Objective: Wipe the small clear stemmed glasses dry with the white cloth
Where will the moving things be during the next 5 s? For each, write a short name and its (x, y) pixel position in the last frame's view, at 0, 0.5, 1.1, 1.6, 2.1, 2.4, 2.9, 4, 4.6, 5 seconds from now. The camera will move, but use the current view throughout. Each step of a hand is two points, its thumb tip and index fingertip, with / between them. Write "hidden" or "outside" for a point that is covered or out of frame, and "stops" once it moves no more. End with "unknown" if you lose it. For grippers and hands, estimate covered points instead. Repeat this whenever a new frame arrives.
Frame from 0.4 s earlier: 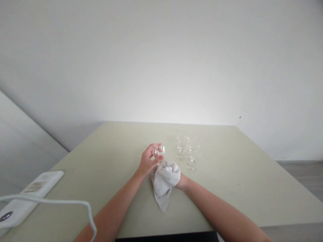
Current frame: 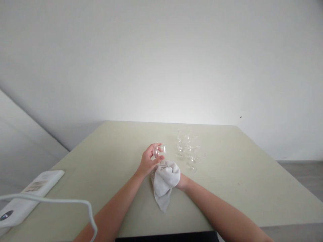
small clear stemmed glass: (160, 153) (160, 154) (161, 155) (161, 156) (163, 157) stops
white cloth: (165, 180) (164, 182) (163, 183) (163, 185) (163, 187) stops
left hand: (163, 156)/(160, 146) (164, 158)/(161, 146) (165, 160)/(163, 149) (166, 161)/(164, 151) (167, 163)/(166, 150) stops
right hand: (160, 174)/(161, 175) (159, 176)/(160, 177) (159, 180)/(158, 178) (158, 183)/(158, 182) (157, 186)/(155, 185) stops

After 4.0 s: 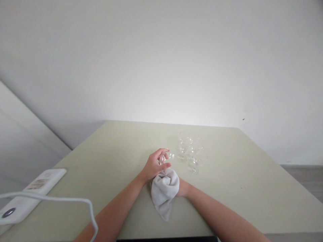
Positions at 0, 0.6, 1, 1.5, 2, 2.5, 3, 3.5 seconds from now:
left hand: (171, 164)/(169, 152) (171, 164)/(169, 152) (171, 164)/(169, 152) (171, 164)/(169, 152) (170, 164)/(169, 152) (171, 164)/(169, 152) (169, 160)/(167, 146) (165, 158)/(165, 151)
right hand: (159, 188)/(156, 185) (159, 188)/(155, 183) (159, 187)/(155, 185) (160, 187)/(155, 184) (160, 187)/(156, 184) (159, 187)/(155, 184) (159, 185)/(156, 184) (163, 181)/(165, 180)

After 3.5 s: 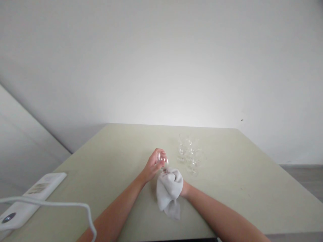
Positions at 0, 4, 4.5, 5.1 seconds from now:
small clear stemmed glass: (163, 162) (162, 160) (162, 166) (160, 172)
white cloth: (170, 188) (171, 183) (171, 177) (172, 183)
left hand: (164, 160)/(164, 154) (163, 158)/(167, 153) (166, 170)/(170, 155) (170, 184)/(173, 170)
right hand: (163, 184)/(165, 183) (164, 173)/(161, 166) (167, 167)/(164, 170) (164, 175)/(164, 176)

